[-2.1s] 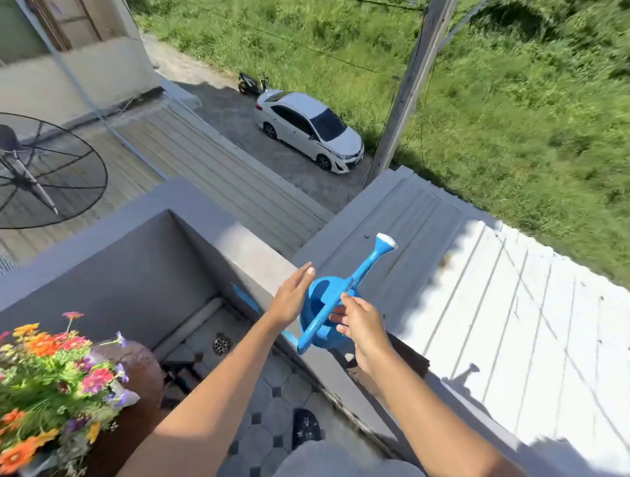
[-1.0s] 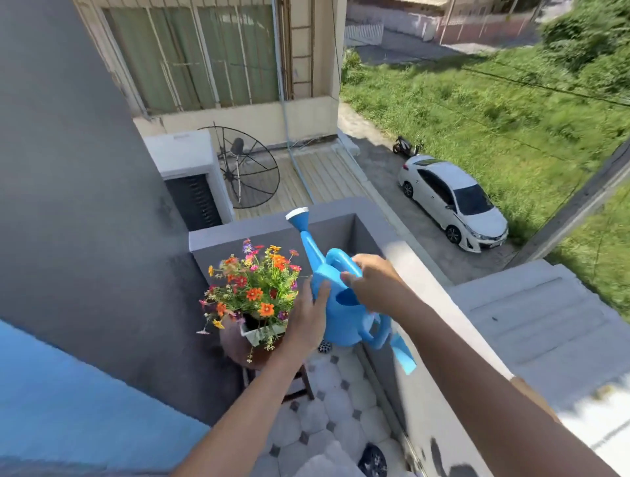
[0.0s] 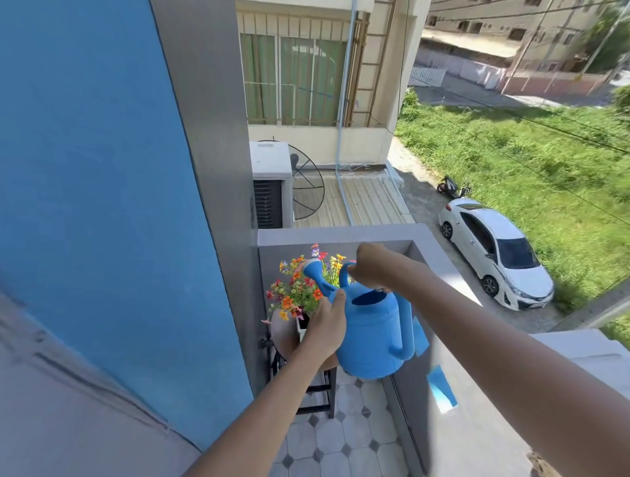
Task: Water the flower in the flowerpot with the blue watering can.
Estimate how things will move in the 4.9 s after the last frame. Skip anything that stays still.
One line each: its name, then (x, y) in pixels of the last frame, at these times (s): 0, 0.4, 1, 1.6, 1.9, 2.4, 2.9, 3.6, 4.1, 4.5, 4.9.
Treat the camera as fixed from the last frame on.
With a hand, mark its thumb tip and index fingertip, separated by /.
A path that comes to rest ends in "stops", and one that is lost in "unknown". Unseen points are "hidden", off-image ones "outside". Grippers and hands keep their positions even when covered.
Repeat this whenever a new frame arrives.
blue watering can: (372, 329) (385, 325) (411, 322) (373, 311) (368, 318) (387, 336) (432, 355) (418, 355) (394, 368) (429, 385) (451, 390)
left hand: (342, 289)/(343, 309) (358, 282)/(358, 305) (387, 277)/(386, 299) (348, 270)/(347, 290) (340, 281)/(336, 300) (354, 295)/(351, 319) (405, 306)/(392, 328) (391, 305)/(381, 326) (362, 324)/(355, 343) (395, 336)/(388, 360) (423, 336)/(409, 352)
right hand: (360, 267)/(365, 266) (375, 261)/(381, 264) (400, 262)/(405, 263) (355, 248)/(364, 246) (346, 252)/(355, 250) (357, 271)/(369, 270) (409, 286)/(417, 283) (398, 283)/(410, 283) (368, 295)/(383, 301) (397, 313)/(412, 315) (431, 315)/(444, 320)

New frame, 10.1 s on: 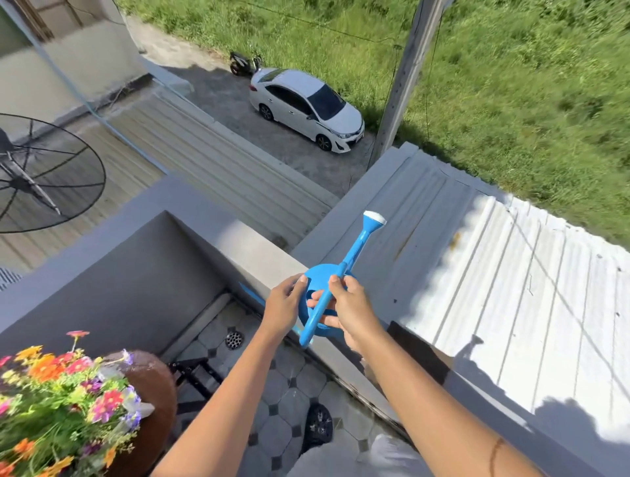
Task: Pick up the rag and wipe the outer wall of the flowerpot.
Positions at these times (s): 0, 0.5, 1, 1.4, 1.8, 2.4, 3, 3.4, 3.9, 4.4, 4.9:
white flowerpot with colorful flowers: (69, 411) (69, 411) (69, 411) (69, 411) (69, 411) (69, 411) (69, 411) (76, 407) (77, 407) (21, 380) outside
brown rag: (415, 354) (415, 354) (415, 354) (392, 358) (381, 367) (251, 406) (185, 420) (188, 389) (186, 364) (140, 350) (22, 294)
left hand: (306, 277)/(317, 286) (303, 276)/(301, 273) (389, 369)/(378, 360) (399, 377)/(387, 383) (379, 376)/(387, 375) (216, 438)/(233, 424) outside/(126, 463) (109, 449)/(119, 445) (103, 451)/(112, 435) outside/(11, 464) outside
right hand: (335, 276)/(326, 278) (356, 298)/(344, 306) (430, 391)/(423, 387) (431, 360)/(428, 340) (410, 367)/(416, 349) (261, 428)/(250, 429) (155, 462)/(143, 454) (145, 418)/(150, 405) (143, 384)/(160, 362) (98, 363)/(102, 347) outside

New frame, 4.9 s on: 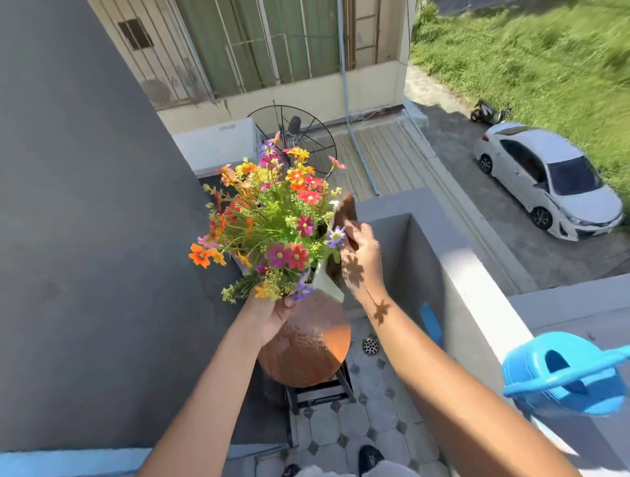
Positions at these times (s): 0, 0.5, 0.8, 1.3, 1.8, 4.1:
white flowerpot with colorful flowers: (281, 226) (277, 220) (276, 218) (274, 215) (271, 209) (291, 208)
brown rag: (344, 224) (345, 228) (356, 238) (334, 256) (343, 231) (365, 216)
left hand: (287, 279)/(298, 276) (289, 275)/(301, 274) (287, 270)/(290, 271) (287, 278)/(296, 272) (291, 275)/(301, 266) (304, 269)/(313, 266)
right hand: (343, 238)/(341, 230) (342, 229)/(340, 222) (359, 250)/(357, 240) (344, 240)/(340, 229) (343, 226)/(337, 219) (374, 202)/(368, 192)

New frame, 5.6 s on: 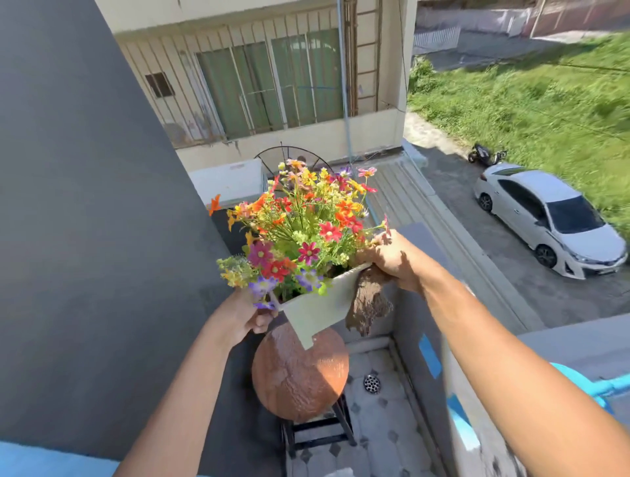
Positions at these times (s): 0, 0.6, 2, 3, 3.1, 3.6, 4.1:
white flowerpot with colorful flowers: (303, 248) (302, 240) (287, 236) (274, 240) (273, 237) (265, 228) (273, 226)
brown rag: (368, 298) (345, 298) (338, 250) (358, 258) (357, 267) (321, 269) (345, 239)
left hand: (267, 289)/(270, 302) (299, 270)/(308, 269) (285, 280)/(304, 287) (287, 292)/(287, 294) (287, 291)/(288, 291) (282, 282)/(284, 283) (285, 280)/(293, 282)
right hand: (359, 264)/(373, 265) (345, 262)/(348, 268) (385, 267)/(384, 250) (364, 249)/(361, 232) (368, 248)/(361, 243) (320, 270)/(310, 251) (353, 234)/(352, 220)

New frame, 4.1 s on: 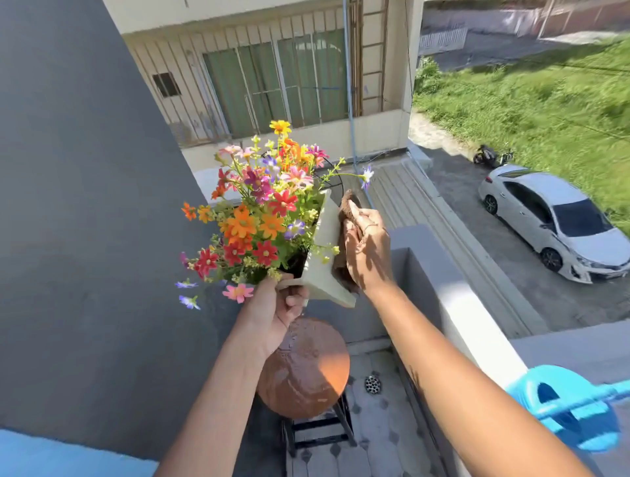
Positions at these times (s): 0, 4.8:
white flowerpot with colorful flowers: (276, 224) (266, 247)
left hand: (287, 278)/(295, 280) (275, 282)/(294, 296)

